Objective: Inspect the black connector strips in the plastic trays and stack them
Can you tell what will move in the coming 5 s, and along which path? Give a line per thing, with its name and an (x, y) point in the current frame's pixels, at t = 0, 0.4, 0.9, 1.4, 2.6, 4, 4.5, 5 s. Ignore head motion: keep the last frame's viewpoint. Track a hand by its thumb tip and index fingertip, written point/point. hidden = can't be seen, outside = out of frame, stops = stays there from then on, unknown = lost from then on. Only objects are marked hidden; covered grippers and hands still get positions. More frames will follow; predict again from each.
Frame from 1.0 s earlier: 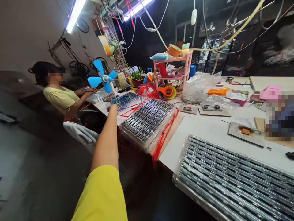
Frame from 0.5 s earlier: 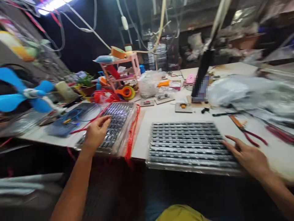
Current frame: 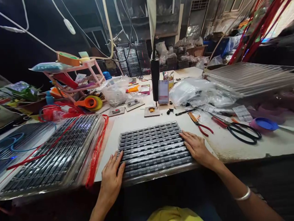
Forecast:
tray of black connector strips: (154, 151) (155, 160) (156, 170) (156, 136) (160, 148) hidden (160, 146) (152, 150)
clear ribbed plastic tray cover: hidden hidden hidden hidden (157, 145) (167, 137) (187, 130) (214, 121)
clear ribbed plastic tray cover: (154, 150) (155, 159) (156, 169) (156, 135) hidden hidden hidden hidden
left hand: (122, 165)/(121, 153) (113, 182)/(121, 165) (110, 176)/(117, 161) (102, 149)/(104, 143) (124, 136)/(129, 136) unknown
right hand: (186, 142)/(179, 134) (189, 142)/(180, 134) (208, 165)/(187, 150) (194, 129)/(189, 126) (183, 133)/(184, 130) (194, 129)/(197, 119) unknown

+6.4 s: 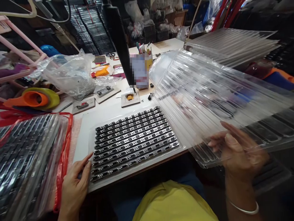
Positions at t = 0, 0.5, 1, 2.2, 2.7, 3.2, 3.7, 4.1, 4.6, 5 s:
tray of black connector strips: (132, 142) (136, 140) (135, 142) (142, 169) (120, 126) (136, 145) (134, 144) (132, 143) (138, 141) (135, 144)
clear ribbed plastic tray cover: (218, 104) (174, 122) (145, 134) (141, 167) (119, 120) hidden hidden hidden hidden hidden
clear ribbed plastic tray cover: hidden hidden hidden hidden hidden (138, 141) (136, 141) (106, 145) outside outside
left hand: (91, 163)/(92, 152) (90, 163)/(94, 153) (76, 167)/(83, 153) (92, 196)/(90, 183) (53, 157)/(60, 146) (91, 145)/(92, 152) (89, 164)/(91, 155) (39, 188)/(16, 182) (23, 190)/(5, 180) (98, 180)/(83, 163)

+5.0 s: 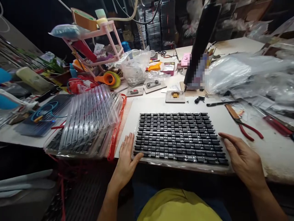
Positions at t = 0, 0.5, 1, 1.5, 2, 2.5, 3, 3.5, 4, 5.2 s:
tray of black connector strips: (178, 138) (176, 133) (175, 133) (175, 134) (177, 133) (175, 134) (173, 129) stops
left hand: (140, 152)/(133, 134) (146, 154)/(136, 133) (142, 130)/(133, 117) (147, 121)/(142, 112) (143, 124)/(136, 114) (145, 152)/(134, 132) (146, 147)/(137, 128) (144, 148)/(134, 130) (144, 149)/(136, 133) (161, 162)/(160, 152)
right hand: (224, 141)/(219, 134) (220, 142)/(217, 132) (223, 140)/(218, 131) (226, 140)/(221, 133) (229, 140)/(222, 133) (227, 140)/(222, 135) (221, 140)/(216, 131) (220, 141)/(216, 132) (218, 142)/(216, 133) (215, 144)/(214, 132)

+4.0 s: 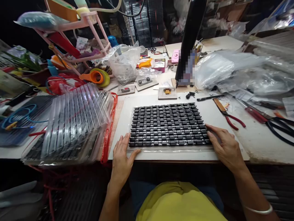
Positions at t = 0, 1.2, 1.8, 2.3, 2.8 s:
clear ribbed plastic tray cover: (76, 118) (76, 118) (76, 118) (71, 119) (172, 126)
left hand: (139, 148)/(130, 133) (157, 159)/(156, 149) (130, 143)/(130, 139) (94, 123)/(95, 119) (112, 139)/(112, 131)
right hand: (209, 134)/(206, 126) (206, 136)/(205, 125) (208, 136)/(206, 125) (208, 137)/(206, 126) (218, 122)/(205, 113)

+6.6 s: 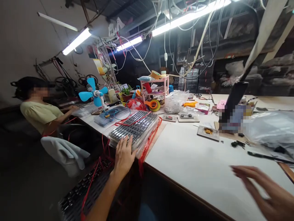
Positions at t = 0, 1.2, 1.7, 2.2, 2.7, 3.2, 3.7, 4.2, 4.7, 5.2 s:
tray of black connector strips: (134, 126) (128, 141) (127, 141) (127, 140) (133, 142) (202, 170) (214, 169) (211, 171) (213, 184) (216, 193)
red plastic strap: (131, 125) (123, 118) (121, 121) (123, 118) stops
left hand: (137, 147)/(135, 138) (119, 115)/(117, 114) (113, 114)/(111, 113) (121, 115)/(119, 114) (110, 145)/(113, 142) (169, 147)/(168, 146) (170, 154)/(170, 145) (168, 151)/(170, 143) (160, 175)/(170, 161) (160, 169)/(168, 158)
right hand: (224, 174)/(217, 164) (152, 125)/(152, 122) (152, 125)/(152, 122) (152, 125)/(152, 122) (158, 134)/(160, 129) (254, 186)/(255, 184) (267, 196)/(262, 181) (262, 192)/(252, 175) (279, 198)/(256, 178) outside/(283, 218)

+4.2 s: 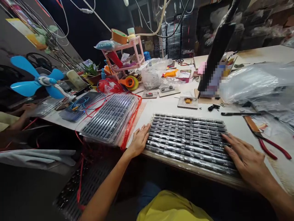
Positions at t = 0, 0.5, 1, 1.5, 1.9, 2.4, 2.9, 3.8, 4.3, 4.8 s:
tray of black connector strips: (187, 142) (187, 155) (187, 165) (188, 130) (186, 142) (183, 136) (185, 135) (186, 138) (186, 137) (183, 137)
clear ribbed plastic tray cover: hidden hidden hidden (188, 129) (186, 140) (183, 134) (186, 134) (227, 114) (256, 126) outside
left hand: (148, 133)/(150, 124) (143, 157)/(150, 142) (142, 152)/(148, 141) (145, 110)/(145, 117) (149, 131)/(147, 123) (150, 130)/(149, 123) (148, 131)/(148, 125) (142, 129)/(144, 123) (148, 132)/(148, 125) (148, 132)/(148, 124)
right hand: (228, 148)/(222, 135) (240, 150)/(225, 136) (255, 187)/(241, 166) (244, 122)/(237, 128) (233, 147)/(232, 142) (203, 163)/(200, 140) (230, 138)/(231, 130) (260, 178)/(269, 145) unknown

